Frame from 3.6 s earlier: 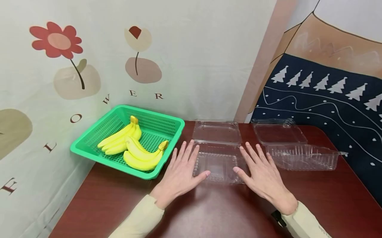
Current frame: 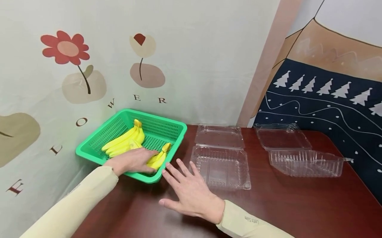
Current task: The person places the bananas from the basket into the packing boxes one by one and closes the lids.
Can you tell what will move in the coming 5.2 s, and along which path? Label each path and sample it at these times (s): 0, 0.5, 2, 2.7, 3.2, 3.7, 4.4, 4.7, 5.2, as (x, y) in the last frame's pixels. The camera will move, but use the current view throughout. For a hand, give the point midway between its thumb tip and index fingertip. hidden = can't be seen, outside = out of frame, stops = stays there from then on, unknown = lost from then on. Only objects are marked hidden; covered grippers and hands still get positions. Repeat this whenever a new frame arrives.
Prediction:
bunch of yellow bananas: (155, 160) (154, 156) (170, 142) (203, 152) (222, 161) (227, 166) (229, 169) stops
left hand: (152, 162) (150, 157) (167, 147) (199, 156) (219, 164) (227, 167) stops
right hand: (155, 186) (156, 186) (213, 173) (233, 174) (238, 177) (240, 179) (239, 180) (238, 181) (234, 182)

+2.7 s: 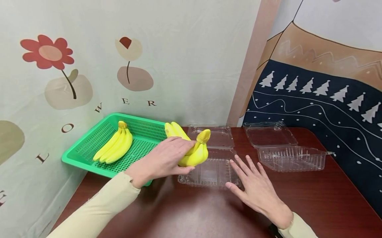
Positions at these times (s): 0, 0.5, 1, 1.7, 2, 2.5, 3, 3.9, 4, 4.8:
bunch of yellow bananas: (191, 152) (210, 160) (216, 166) (219, 168) (219, 168) (219, 168) (216, 170) (216, 174) stops
left hand: (189, 157) (209, 164) (217, 166) (218, 166) (218, 166) (219, 167) (215, 169) (192, 158) (192, 158) (190, 145)
right hand: (223, 173) (228, 176) (230, 177) (229, 179) (229, 180) (225, 181) unknown

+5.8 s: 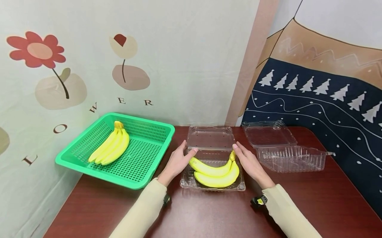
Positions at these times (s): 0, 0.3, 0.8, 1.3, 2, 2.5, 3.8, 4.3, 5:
clear plastic clamshell box: (212, 159) (211, 159) (212, 159) (211, 159) (209, 161) (209, 165) (210, 175) (210, 178) (210, 179)
left hand: (185, 144) (184, 143) (180, 140) (179, 140) (177, 140) (174, 143) (174, 153) (176, 159) (178, 170)
right hand: (231, 143) (232, 143) (235, 142) (236, 143) (236, 143) (237, 145) (240, 156) (237, 162) (233, 172)

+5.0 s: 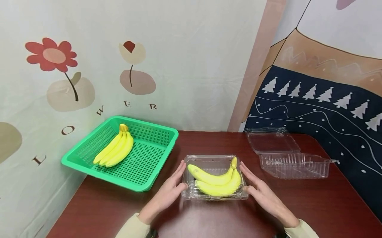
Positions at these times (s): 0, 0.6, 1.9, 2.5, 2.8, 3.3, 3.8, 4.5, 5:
left hand: (181, 173) (181, 180) (181, 180) (182, 179) (181, 178) (181, 178) (181, 178) (179, 182) (179, 183)

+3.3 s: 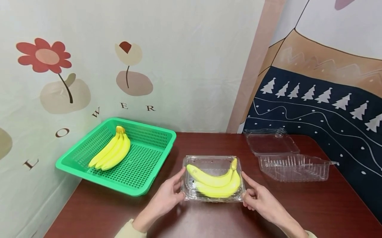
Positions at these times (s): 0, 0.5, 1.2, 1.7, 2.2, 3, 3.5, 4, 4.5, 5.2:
left hand: (179, 181) (179, 181) (177, 185) (177, 186) (177, 186) (179, 189) (178, 190) (178, 191) (177, 190) (176, 188)

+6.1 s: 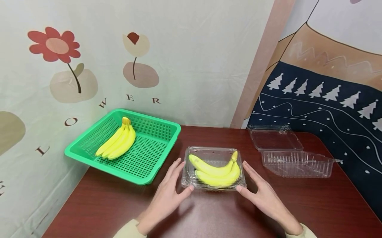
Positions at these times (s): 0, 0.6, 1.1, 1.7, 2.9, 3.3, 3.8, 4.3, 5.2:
bunch of yellow bananas: (217, 174) (217, 174) (215, 169) (213, 159) (213, 153) stops
clear plastic clamshell box: (214, 169) (214, 169) (213, 164) (211, 155) (211, 150) stops
left hand: (183, 175) (190, 176) (190, 170) (189, 160) (189, 157) (192, 159) (201, 164) (216, 170) (268, 177)
right hand: (235, 175) (232, 176) (231, 170) (227, 160) (228, 157) (240, 156) (289, 146) (333, 147) (317, 165)

